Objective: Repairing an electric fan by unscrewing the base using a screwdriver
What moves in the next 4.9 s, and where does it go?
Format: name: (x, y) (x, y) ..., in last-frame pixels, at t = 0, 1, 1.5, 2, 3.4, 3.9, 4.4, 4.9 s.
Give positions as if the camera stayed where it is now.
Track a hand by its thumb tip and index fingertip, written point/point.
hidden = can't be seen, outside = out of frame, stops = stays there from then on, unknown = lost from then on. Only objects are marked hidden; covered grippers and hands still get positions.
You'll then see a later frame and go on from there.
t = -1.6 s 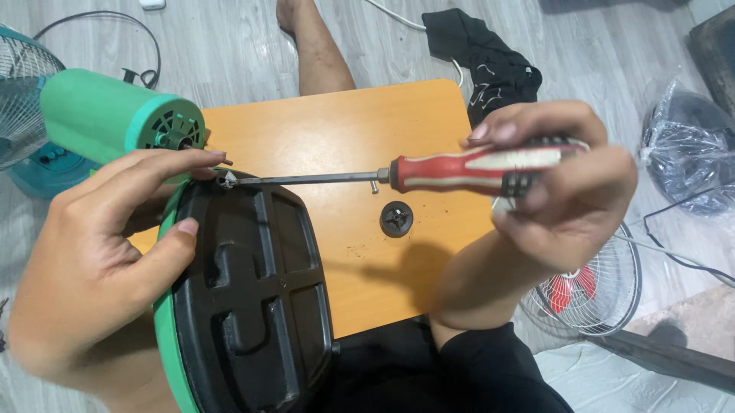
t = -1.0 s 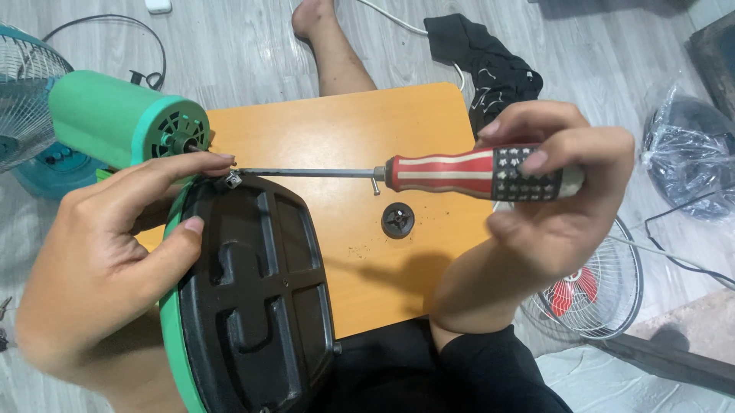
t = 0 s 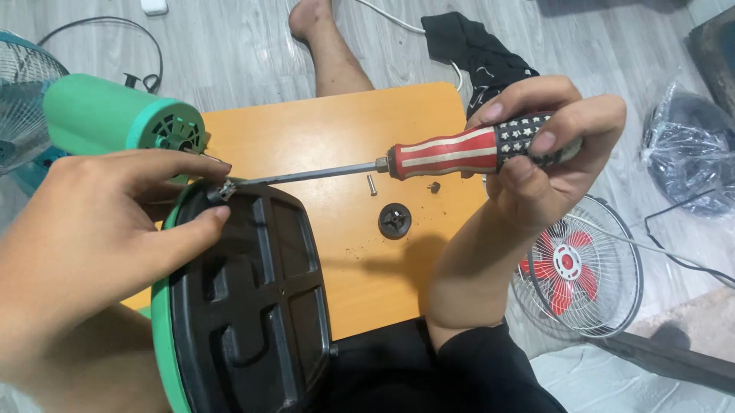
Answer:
flag-pattern screwdriver: (418, 159) (413, 137) (410, 126) (406, 130) (409, 131) (414, 130) (418, 146) (411, 148)
left hand: (207, 223)/(210, 178) (204, 214)/(210, 190) (194, 237)/(211, 195) (182, 240)/(217, 179) (205, 249)/(243, 165) (214, 259)/(249, 173) (217, 259)/(257, 175) (213, 249)/(253, 171)
right hand: (514, 164)/(554, 138) (505, 142)/(530, 86) (501, 133)/(511, 59) (488, 133)/(515, 53) (485, 124)/(571, 24) (509, 112)/(583, 24) (515, 144)/(560, 79) (502, 160)/(546, 89)

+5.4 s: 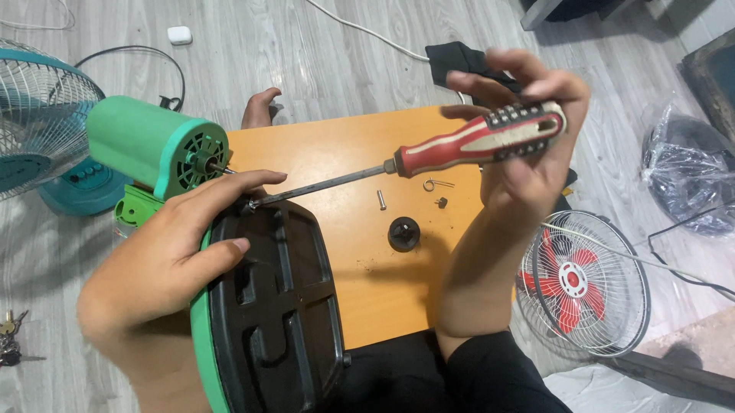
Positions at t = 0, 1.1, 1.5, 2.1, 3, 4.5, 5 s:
left hand: (236, 253)/(279, 182) (234, 253)/(280, 181) (233, 252)/(280, 181) (232, 250)/(280, 177) (240, 264)/(283, 185) stops
right hand: (501, 152)/(536, 85) (496, 142)/(521, 55) (490, 113)/(502, 101) (507, 127)/(523, 98) (516, 142)/(564, 57) (498, 140)/(552, 67) (519, 166)/(544, 93)

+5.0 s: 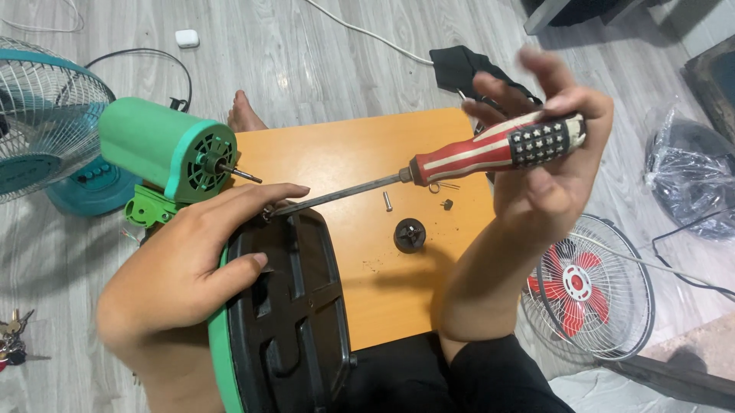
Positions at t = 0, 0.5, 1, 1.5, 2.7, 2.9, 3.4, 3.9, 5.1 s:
flag-pattern screwdriver: (436, 165) (428, 158) (427, 164) (432, 173) (425, 146) (433, 173) (424, 151) stops
right hand: (530, 171)/(555, 99) (501, 127)/(521, 101) (530, 131)/(503, 121) (542, 161)/(512, 127) (515, 129)/(575, 62) (530, 147)/(570, 98) (500, 154)/(520, 84) (486, 140)/(530, 53) (489, 101)/(500, 101)

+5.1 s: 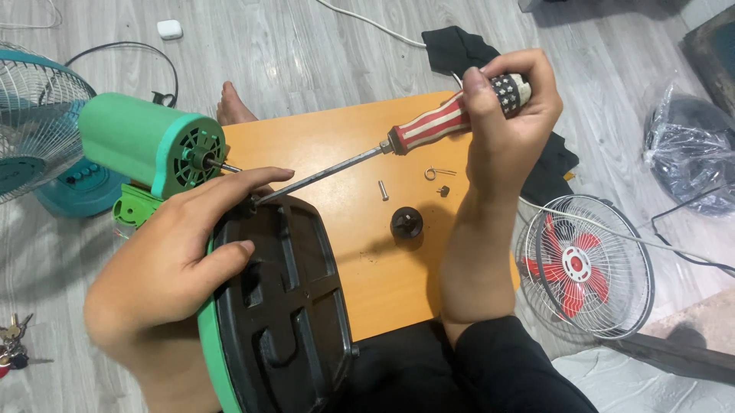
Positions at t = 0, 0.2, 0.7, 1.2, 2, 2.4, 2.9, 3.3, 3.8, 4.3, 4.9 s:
flag-pattern screwdriver: (411, 134) (408, 128) (408, 137) (415, 142) (413, 147) (412, 129) (412, 128) (416, 137) (407, 138) (407, 145) (406, 151)
right hand: (477, 79)/(488, 77) (474, 125)/(501, 45) (458, 106)/(464, 87) (487, 86)/(486, 89) (476, 128)/(486, 95) (488, 100)/(504, 56) (497, 105)/(544, 44) (495, 112)/(511, 70) (468, 91)/(493, 76) (462, 142)/(489, 82) (491, 136)/(521, 79)

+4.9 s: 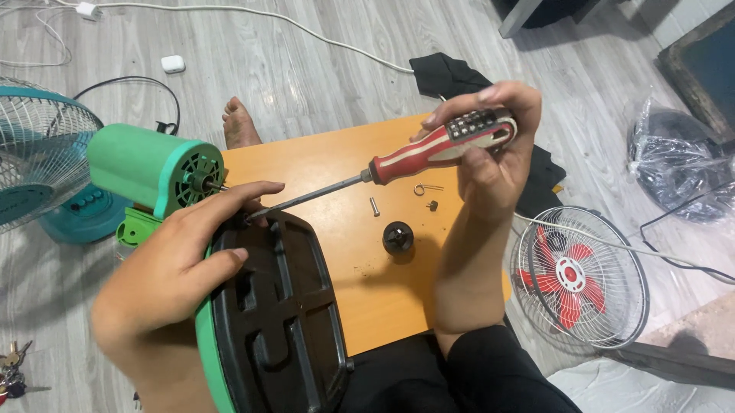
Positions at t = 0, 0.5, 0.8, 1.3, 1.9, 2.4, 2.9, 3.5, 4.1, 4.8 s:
flag-pattern screwdriver: (393, 165) (393, 163) (397, 174) (393, 168) (393, 161) (393, 155) (395, 158) (393, 161) (392, 155) (452, 156)
left hand: (232, 265)/(273, 191) (244, 281)/(278, 203) (240, 277)/(279, 200) (240, 279)/(277, 190) (237, 272)/(275, 186) (232, 267)/(275, 170) (237, 264)/(278, 178) (229, 262)/(277, 176) (234, 278)/(279, 190) (182, 268)/(202, 206)
right hand: (470, 150)/(494, 98) (472, 105)/(456, 114) (464, 168)/(505, 100) (459, 123)/(472, 109) (468, 163)/(512, 69) (454, 146)/(504, 82) (443, 116)/(475, 101) (449, 169)/(484, 105) (451, 107)/(460, 104) (483, 122)/(517, 77)

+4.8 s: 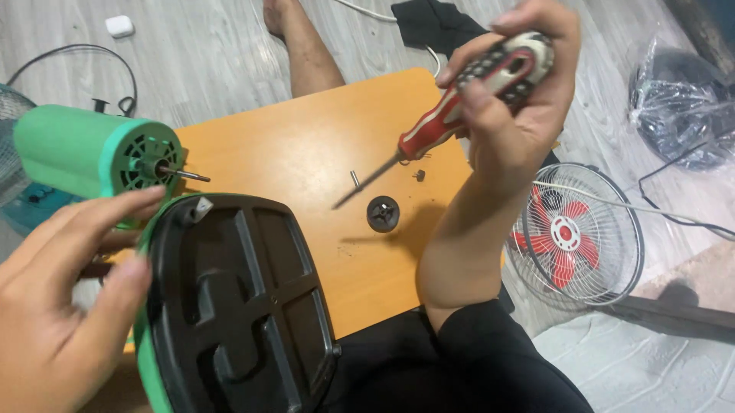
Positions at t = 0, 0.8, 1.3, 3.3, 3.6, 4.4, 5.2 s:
flag-pattern screwdriver: (436, 126) (439, 138) (452, 127) (473, 124) (507, 131) (515, 109) (439, 172)
green fan base with black underside: (234, 307) (222, 266) (195, 249) (206, 267) (207, 276) hidden hidden
left hand: (137, 271)/(154, 200) (131, 305)/(163, 277) (142, 268)/(132, 248) (156, 311)/(150, 226) (162, 318)/(155, 207) unknown
right hand: (472, 83)/(511, 23) (432, 114)/(448, 76) (453, 100)/(475, 65) (488, 97)/(522, 54) (553, 104)/(608, 47) (477, 126)/(496, 102) (430, 183)/(440, 177)

